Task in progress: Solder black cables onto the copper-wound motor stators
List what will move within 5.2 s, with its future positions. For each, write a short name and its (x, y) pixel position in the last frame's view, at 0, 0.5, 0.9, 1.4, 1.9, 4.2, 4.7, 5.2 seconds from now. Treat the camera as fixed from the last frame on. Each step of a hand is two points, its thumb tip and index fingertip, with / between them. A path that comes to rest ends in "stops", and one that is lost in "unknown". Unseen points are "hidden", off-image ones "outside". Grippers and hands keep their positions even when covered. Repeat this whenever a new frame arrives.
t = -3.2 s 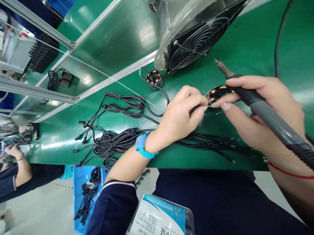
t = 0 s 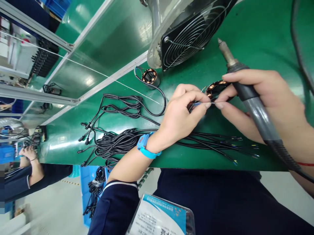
soldering iron: (250, 99) (238, 100) (237, 103) (235, 105) (238, 107) hidden hidden (240, 100)
copper-wound motor stator: (218, 91) (217, 95) (213, 112) (214, 113) (210, 109) hidden hidden hidden
pair of coiled black cables: (124, 106) (121, 107) (122, 107) (121, 107) (121, 107) (127, 84) (72, 46) (72, 46)
left hand: (206, 103)/(207, 103) (200, 100)/(193, 105) (197, 100)/(190, 105) (197, 96)/(188, 108) (202, 105)/(201, 114) (97, 82)/(98, 81) (71, 55)/(82, 63) (201, 112)/(193, 112)
right hand: (218, 104)/(219, 79) (212, 106)/(216, 73) (209, 108)/(214, 79) (202, 118)/(210, 86) (212, 103)/(216, 86) unknown

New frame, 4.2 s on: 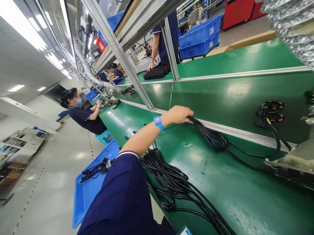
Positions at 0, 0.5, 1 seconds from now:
pair of coiled black cables: (209, 135) (195, 90) (195, 90)
left hand: (189, 118)/(188, 116) (196, 99)/(193, 104) outside

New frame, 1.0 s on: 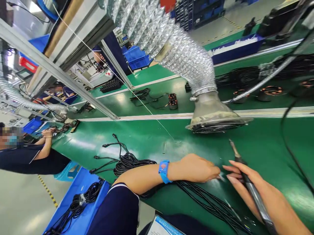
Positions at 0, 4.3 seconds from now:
left hand: (217, 177)/(209, 174) (207, 170)/(206, 163)
right hand: (231, 178)/(229, 163) outside/(313, 185)

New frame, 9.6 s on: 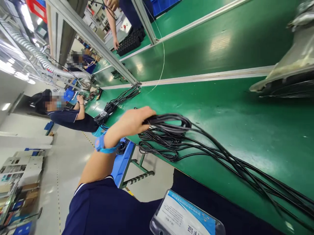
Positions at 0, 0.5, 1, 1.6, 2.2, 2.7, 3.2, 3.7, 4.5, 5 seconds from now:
copper-wound motor stator: hidden hidden hidden outside (311, 152) (313, 152) outside outside outside outside
coiled black power cable: (167, 122) (178, 105) (178, 104) (178, 104) (178, 104) (178, 104) (178, 104) (178, 104) (177, 104) (180, 103)
left hand: (149, 123)/(154, 115) (223, 156)/(237, 152) (285, 137)/(285, 143) outside/(272, 141) (291, 145)/(265, 142) (303, 133)/(285, 137) (299, 142)/(285, 142) (309, 151)/(284, 147) (294, 164)/(280, 159) outside/(308, 148)

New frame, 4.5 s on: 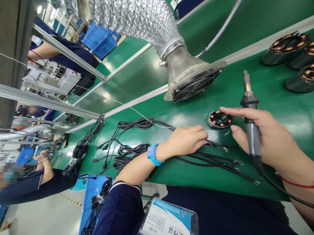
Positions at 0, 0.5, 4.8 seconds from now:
left hand: (206, 141)/(203, 140) (203, 131)/(200, 130) (202, 116)/(200, 119)
right hand: (231, 128)/(226, 112) (216, 130)/(224, 113) unknown

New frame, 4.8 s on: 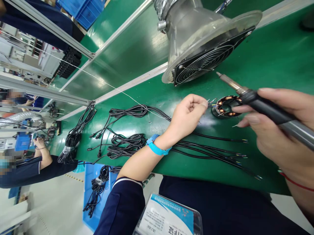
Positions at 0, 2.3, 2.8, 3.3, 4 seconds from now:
soldering iron: hidden hidden (273, 135) (267, 126) (259, 122)
left hand: (208, 103)/(204, 106) (215, 117)/(210, 121) (215, 117)/(209, 120) (215, 116)/(212, 119) (221, 121)/(223, 118)

